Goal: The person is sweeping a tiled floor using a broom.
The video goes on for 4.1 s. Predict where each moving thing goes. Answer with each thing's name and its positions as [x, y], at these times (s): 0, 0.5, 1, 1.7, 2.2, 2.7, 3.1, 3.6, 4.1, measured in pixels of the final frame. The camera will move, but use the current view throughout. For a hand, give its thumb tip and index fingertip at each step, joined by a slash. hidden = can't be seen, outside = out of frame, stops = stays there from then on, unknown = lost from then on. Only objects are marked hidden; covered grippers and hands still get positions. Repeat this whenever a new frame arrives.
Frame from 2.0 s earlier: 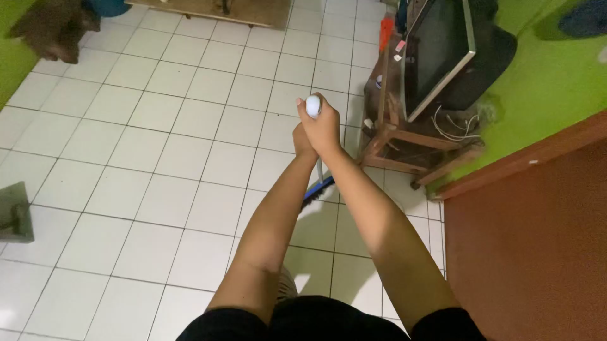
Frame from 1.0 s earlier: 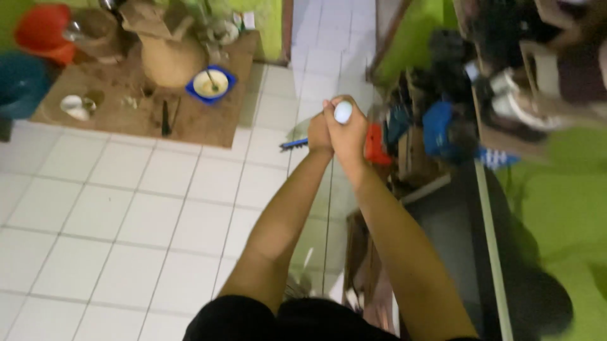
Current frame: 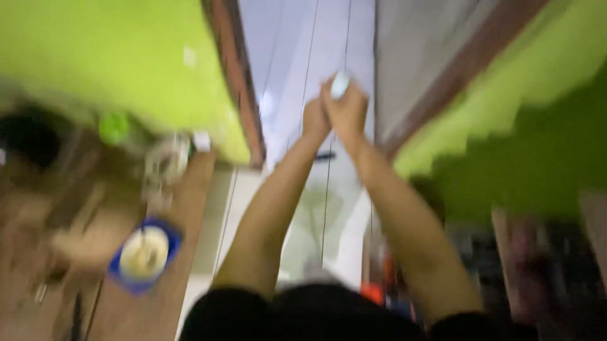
blue broom with white handle: [322, 123] outside outside outside outside outside outside outside outside
left hand: [336, 103]/[331, 89] outside outside outside outside outside outside outside outside
right hand: [325, 82]/[332, 85] outside outside outside outside outside outside outside outside

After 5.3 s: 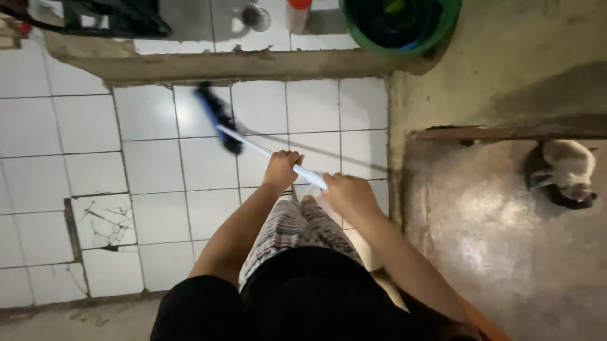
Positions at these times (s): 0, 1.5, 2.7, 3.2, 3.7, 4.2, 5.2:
blue broom with white handle: [267, 153] [222, 105] outside [57, 144] [115, 190] [290, 187] [191, 219]
left hand: [304, 157]/[300, 160] [275, 105]/[278, 91] [33, 47]/[38, 58] [116, 126]/[111, 129] [130, 146]/[129, 149] [267, 167]/[266, 167] [278, 186]/[269, 199]
right hand: [328, 190]/[327, 178] [309, 85]/[314, 81] outside/[2, 33] [56, 139]/[60, 122] [126, 154]/[132, 145] [257, 161]/[264, 151] [197, 191]/[189, 198]

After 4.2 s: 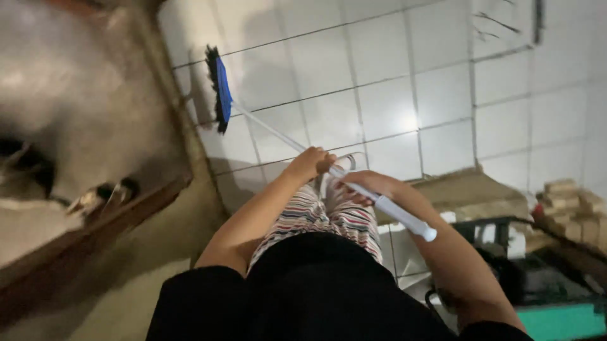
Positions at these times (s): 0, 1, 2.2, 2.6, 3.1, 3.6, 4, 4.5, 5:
blue broom with white handle: [302, 149] [408, 99] [454, 122] [389, 126] [274, 133] outside [368, 36] [236, 46] [325, 3]
left hand: [328, 163]/[329, 162] [314, 142]/[321, 125] [318, 125]/[314, 96] [284, 110]/[266, 85] [261, 94]/[241, 62] [236, 59]/[213, 28] [249, 49]/[232, 16] [221, 45]/[190, 14] [261, 19]/outside
right hand: [342, 181]/[335, 189] [401, 136]/[408, 122] [452, 146]/[457, 147] [415, 165]/[411, 147] [285, 142]/[287, 138] [397, 26]/[396, 22] [380, 82]/[378, 74] [252, 56]/[248, 53] [358, 26]/[348, 16]

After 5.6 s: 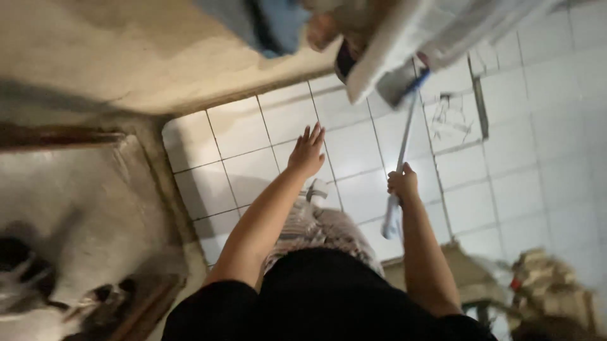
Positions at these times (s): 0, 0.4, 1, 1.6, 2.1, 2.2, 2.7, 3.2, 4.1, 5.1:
blue broom with white handle: [404, 147] [344, 203] [540, 96] [524, 146] [532, 168] [526, 170] [504, 243] [525, 231] [531, 268] [572, 284]
left hand: [322, 157]/[323, 129] [348, 154]/[354, 128] [449, 127]/[455, 102] [499, 131]/[518, 112] [479, 148]/[489, 132] [478, 149]/[488, 134] [488, 179]/[502, 165] [483, 206]/[497, 188] [535, 243]/[552, 230] [544, 227]/[572, 231]
right hand: [389, 172]/[394, 169] [377, 219]/[364, 219] [540, 122]/[539, 124] [536, 174]/[531, 165] [509, 192]/[525, 185] [510, 196]/[523, 191] [506, 279]/[508, 268] [508, 259]/[519, 251] [515, 281]/[512, 281] [549, 292]/[550, 289]

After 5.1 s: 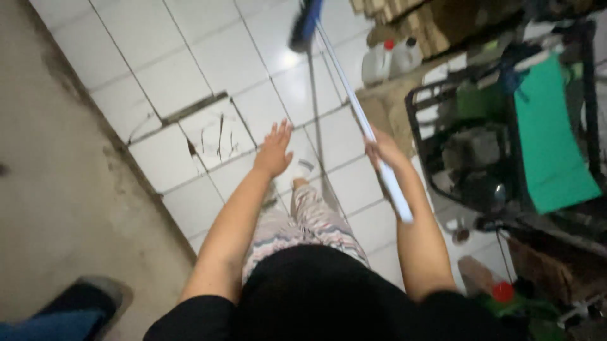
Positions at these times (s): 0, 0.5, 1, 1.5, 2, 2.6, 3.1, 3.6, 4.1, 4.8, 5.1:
blue broom with white handle: [355, 102] [364, 77] [360, 67] [353, 29] [309, 3] [334, 32] [338, 80] outside [284, 30] [243, 48] [263, 104]
left hand: [292, 152]/[290, 121] [317, 121]/[319, 89] [317, 94]/[323, 58] [291, 53]/[293, 19] [290, 51]/[293, 17] [307, 60]/[318, 28] [289, 56]/[296, 24] [263, 31]/outside [243, 34]/[230, 5] [216, 60]/[190, 58] [230, 79]/[205, 83]
right hand: [365, 140]/[363, 125] [370, 109]/[370, 105] [358, 89]/[361, 88] [356, 93]/[363, 75] [327, 64]/[331, 41] [343, 79]/[345, 69] [338, 106]/[339, 98] [309, 39]/[311, 18] [305, 45]/[302, 44] [276, 21]/[271, 32] [282, 78]/[274, 86]

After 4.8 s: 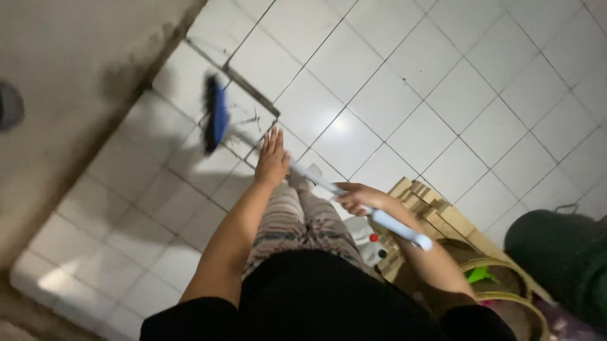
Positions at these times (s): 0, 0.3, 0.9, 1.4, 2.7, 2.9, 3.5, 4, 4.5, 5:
blue broom with white handle: [308, 175] [272, 203] [329, 67] [223, 146] [226, 126] [267, 52] outside outside outside [358, 97]
left hand: [289, 153]/[281, 131] [279, 168]/[267, 148] [250, 145]/[236, 121] [200, 96]/[180, 71] [224, 81]/[219, 55] [251, 76]/[258, 54] [282, 24]/outside [293, 28]/[297, 4] [274, 46]/[277, 22] [277, 85]/[281, 63]
right hand: [337, 202]/[331, 190] [299, 215]/[292, 202] [329, 91]/[335, 78] [249, 160]/[246, 150] [259, 133]/[257, 129] [292, 59]/[286, 54] outside outside [375, 18]/outside [378, 125]/[374, 106]

